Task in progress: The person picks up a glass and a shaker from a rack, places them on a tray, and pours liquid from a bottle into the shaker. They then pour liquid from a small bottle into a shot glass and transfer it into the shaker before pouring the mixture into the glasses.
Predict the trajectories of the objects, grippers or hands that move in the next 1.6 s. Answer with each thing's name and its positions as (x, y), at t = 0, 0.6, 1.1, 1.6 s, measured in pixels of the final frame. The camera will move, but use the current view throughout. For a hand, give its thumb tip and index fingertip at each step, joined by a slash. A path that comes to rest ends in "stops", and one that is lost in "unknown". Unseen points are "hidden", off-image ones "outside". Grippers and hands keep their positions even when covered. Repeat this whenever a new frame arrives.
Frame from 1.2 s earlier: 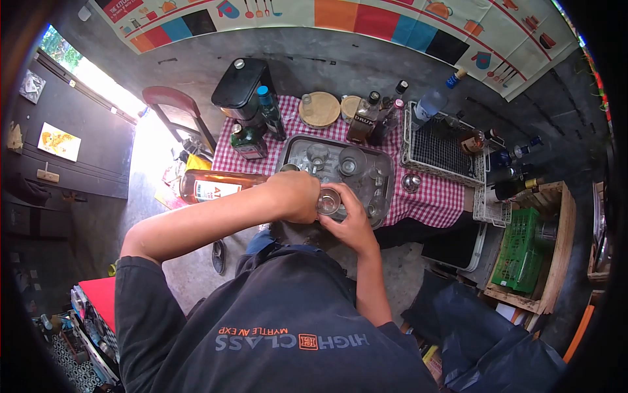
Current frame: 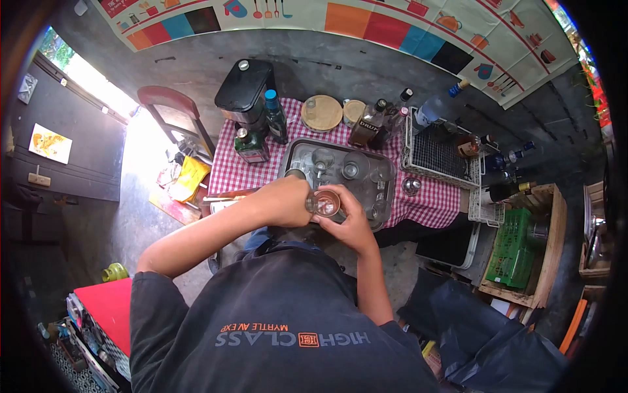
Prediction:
bottle of orange liquor with a white label: (232, 201) (227, 183) (230, 169) (231, 167)
clear shot glass: (326, 203) (292, 185) (296, 183) (292, 179)
left hand: (305, 212)/(299, 204) (238, 153)/(230, 164) (241, 160)/(233, 166) (225, 178)/(223, 156)
right hand: (315, 218)/(322, 190) (281, 194)/(294, 178) (286, 188)/(298, 173) (285, 187)/(297, 171)

